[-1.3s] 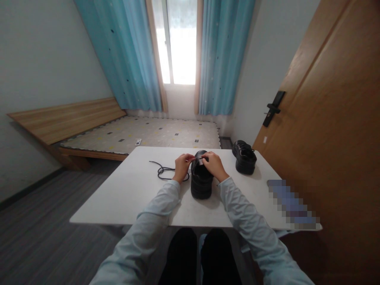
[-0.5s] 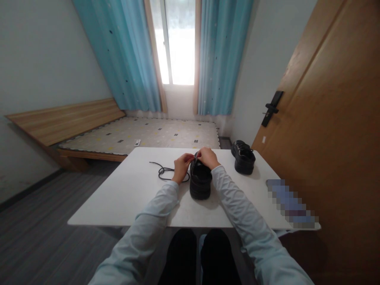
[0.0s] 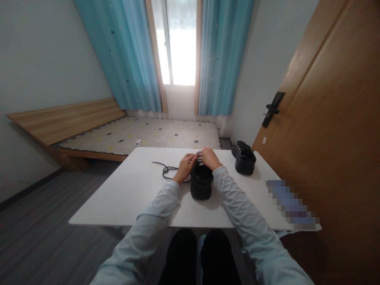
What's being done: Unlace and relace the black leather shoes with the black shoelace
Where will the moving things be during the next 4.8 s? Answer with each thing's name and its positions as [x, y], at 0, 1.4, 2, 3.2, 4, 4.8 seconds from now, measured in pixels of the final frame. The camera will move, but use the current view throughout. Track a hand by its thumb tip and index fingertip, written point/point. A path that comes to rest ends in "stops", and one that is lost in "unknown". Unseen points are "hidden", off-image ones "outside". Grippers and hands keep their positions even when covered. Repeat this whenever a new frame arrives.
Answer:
black shoelace: [169, 171] [170, 168] [173, 168] [176, 169] [181, 174] [192, 158]
left hand: [196, 157]/[199, 156] [195, 156]/[198, 156] [208, 154]/[209, 154] [210, 159]/[212, 156] [196, 155]/[196, 155] [173, 145]/[172, 147]
right hand: [203, 155]/[201, 154] [208, 151]/[209, 153] [211, 158]/[212, 153] [214, 161]/[211, 160] [215, 160]/[216, 162] [239, 150]/[238, 151]

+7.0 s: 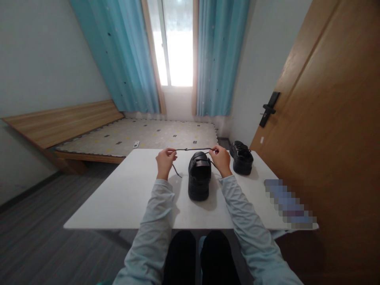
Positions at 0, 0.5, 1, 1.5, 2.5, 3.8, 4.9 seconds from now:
black shoelace: [201, 150] [202, 152] [200, 151] [191, 156] [189, 168] [188, 155] [193, 132]
left hand: [176, 152]/[176, 151] [156, 145]/[156, 148] [147, 147]/[144, 145] [147, 144]/[145, 142] [196, 152]/[195, 149] [191, 135]/[190, 135] [196, 78]/[195, 79]
right hand: [210, 151]/[211, 152] [216, 154]/[215, 157] [215, 155]/[215, 157] [221, 148]/[218, 144] [199, 153]/[198, 153] [191, 168]/[193, 159] [194, 169]/[194, 163]

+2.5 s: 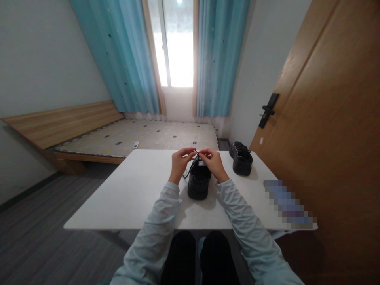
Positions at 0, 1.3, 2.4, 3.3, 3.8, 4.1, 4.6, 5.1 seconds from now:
black shoelace: [189, 169] [188, 155] [193, 133] [201, 127] [176, 155] [180, 164] [186, 165] [188, 166]
left hand: [196, 152]/[195, 150] [191, 135]/[190, 136] [196, 80]/[196, 81] [213, 63]/[211, 63] [172, 116]/[173, 115] [177, 148]/[178, 148] [191, 160]/[191, 161] [192, 165]/[191, 163]
right hand: [199, 154]/[198, 153] [191, 168]/[193, 160] [194, 169]/[194, 163] [194, 167]/[192, 161] [203, 159]/[201, 156] [193, 160]/[197, 165] [197, 167]/[196, 164] [198, 169]/[198, 169]

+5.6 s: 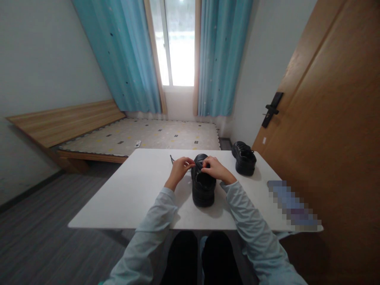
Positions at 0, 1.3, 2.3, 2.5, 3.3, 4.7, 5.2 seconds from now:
black shoelace: [192, 165] [194, 164] [202, 157] [207, 157] [218, 157] [215, 162] [213, 162]
left hand: [195, 165]/[194, 164] [195, 166]/[195, 164] [190, 158]/[194, 157] [195, 158]/[194, 153] [205, 167]/[209, 165] [207, 170]/[214, 167] [207, 170]/[214, 167]
right hand: [203, 170]/[203, 170] [200, 165]/[200, 167] [214, 156]/[214, 157] [220, 151]/[222, 153] [248, 142]/[248, 146] [220, 163]/[220, 163] [217, 165]/[216, 165]

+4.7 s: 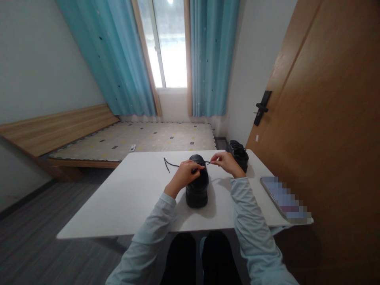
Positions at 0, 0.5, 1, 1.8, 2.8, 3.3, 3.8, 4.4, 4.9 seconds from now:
black shoelace: [205, 162] [204, 162] [204, 162] [203, 161] [190, 159] [185, 159] [181, 166] [183, 166] [184, 168]
left hand: [198, 171]/[204, 168] [198, 170]/[204, 168] [201, 168]/[204, 164] [202, 166]/[202, 165] [181, 156]/[181, 157] [177, 152]/[177, 155] [180, 153]/[180, 156] [186, 165]/[185, 166] [189, 169]/[188, 169]
right hand: [211, 163]/[211, 163] [207, 165]/[207, 166] [208, 166]/[206, 166] [207, 164]/[205, 160] [208, 166]/[210, 166] [197, 162]/[197, 162] [184, 172]/[192, 171] [189, 171]/[193, 171] [191, 169]/[190, 169]

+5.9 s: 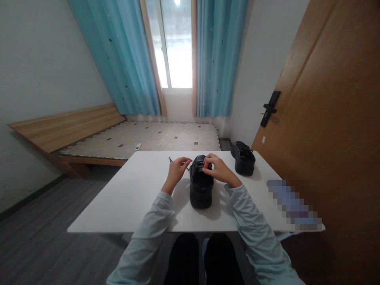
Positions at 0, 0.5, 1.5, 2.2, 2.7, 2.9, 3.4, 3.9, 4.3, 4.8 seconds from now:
black shoelace: [189, 166] [183, 166] [182, 165] [188, 167] [206, 158] [207, 157] [210, 158] stops
left hand: [191, 161]/[192, 162] [173, 162]/[172, 162] [172, 169]/[174, 169] [186, 155]/[187, 155] [207, 156]/[209, 157] [206, 158]/[208, 154] [206, 161]/[209, 161] [207, 162]/[209, 161] stops
right hand: [204, 169]/[205, 170] [211, 176]/[212, 177] [204, 168]/[209, 167] [213, 158]/[208, 154] [210, 158]/[208, 159] [213, 156]/[213, 157] [215, 162]/[216, 162] [214, 164]/[215, 167] stops

